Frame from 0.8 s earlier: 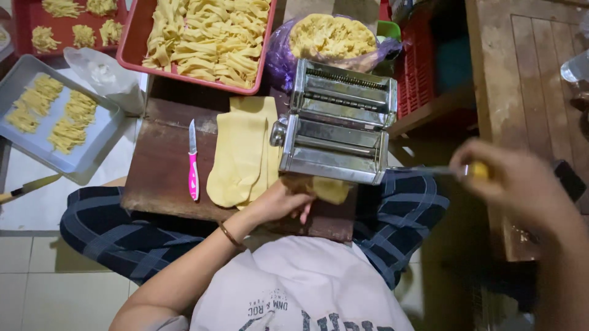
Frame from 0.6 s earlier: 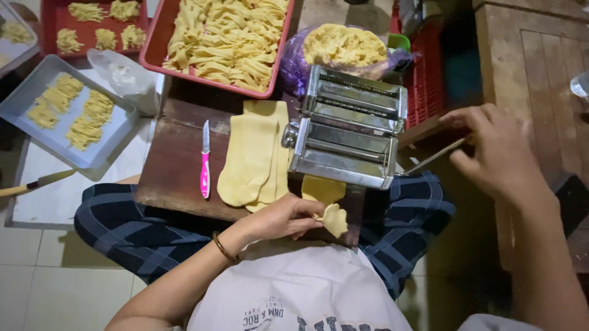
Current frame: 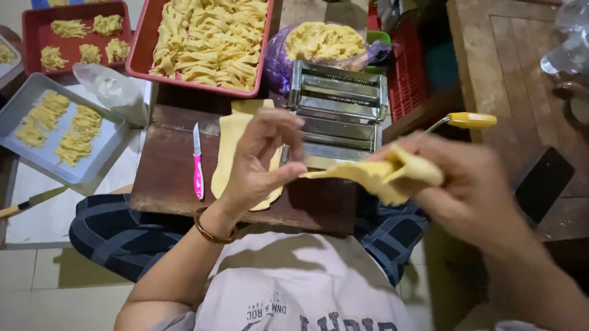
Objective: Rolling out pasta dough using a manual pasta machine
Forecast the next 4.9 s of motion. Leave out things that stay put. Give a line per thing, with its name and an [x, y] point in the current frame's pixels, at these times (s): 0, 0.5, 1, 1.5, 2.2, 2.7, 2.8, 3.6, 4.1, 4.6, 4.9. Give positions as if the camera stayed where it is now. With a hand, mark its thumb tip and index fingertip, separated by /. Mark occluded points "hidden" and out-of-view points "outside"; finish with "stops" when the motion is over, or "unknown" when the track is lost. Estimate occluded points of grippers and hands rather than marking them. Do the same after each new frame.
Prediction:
ragged yellow pasta dough sheet: [379, 175] [439, 109] [344, 112] [332, 159] [340, 108] [345, 116] [342, 115] [342, 112] [337, 117] [337, 130] [335, 131]
pasta machine crank with yellow grip: [457, 120] [457, 120] [457, 120] [457, 120] [407, 116] [415, 228] [449, 201] [452, 139] [418, 220] [385, 162] [433, 225]
left hand: [313, 176]/[311, 119] [323, 193]/[337, 182] [317, 167]/[325, 183] [319, 181]/[323, 191] [330, 138]/[339, 118] [335, 142]/[337, 126] [340, 131]/[331, 126] [346, 92]/[329, 78] [354, 95]/[343, 71] [357, 98]/[358, 85] [352, 96]/[350, 90]
right hand: [396, 183]/[379, 165] [541, 47]/[520, 31] [385, 25]/[399, 6] [374, 208]/[366, 184] [413, 132]/[410, 101] [421, 233]/[406, 217] [462, 209]/[438, 189] [459, 146]/[442, 135] [425, 226]/[410, 219] [387, 159]/[386, 158] [441, 234]/[423, 220]

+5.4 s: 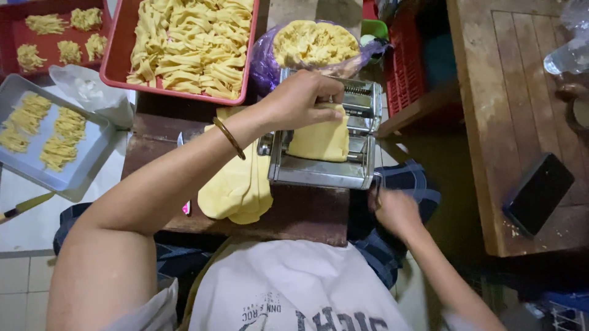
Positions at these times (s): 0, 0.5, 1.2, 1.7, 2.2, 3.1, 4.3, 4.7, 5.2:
ragged yellow pasta dough sheet: [321, 136] [324, 144] [324, 144] [324, 144] [321, 153] [317, 161] [334, 241] [323, 225] [307, 149]
pasta machine crank with yellow grip: [377, 195] [406, 126] [397, 141] [382, 183] [426, 122] [390, 143] [386, 220] stops
left hand: [339, 117]/[334, 110] [464, 275]/[501, 261] [410, 315]/[452, 301] [316, 234]/[326, 231] [299, 198]/[306, 173] [298, 181]/[300, 164] [307, 316]/[319, 284] [243, 236]/[252, 222] [224, 175]/[242, 177]
right hand: [385, 205]/[385, 207] [409, 122]/[404, 112] [394, 145]/[389, 141] [383, 193]/[384, 192] [428, 124]/[425, 114] [392, 137]/[390, 134] [353, 246]/[333, 211] [398, 238]/[389, 186] [362, 126]/[370, 115]

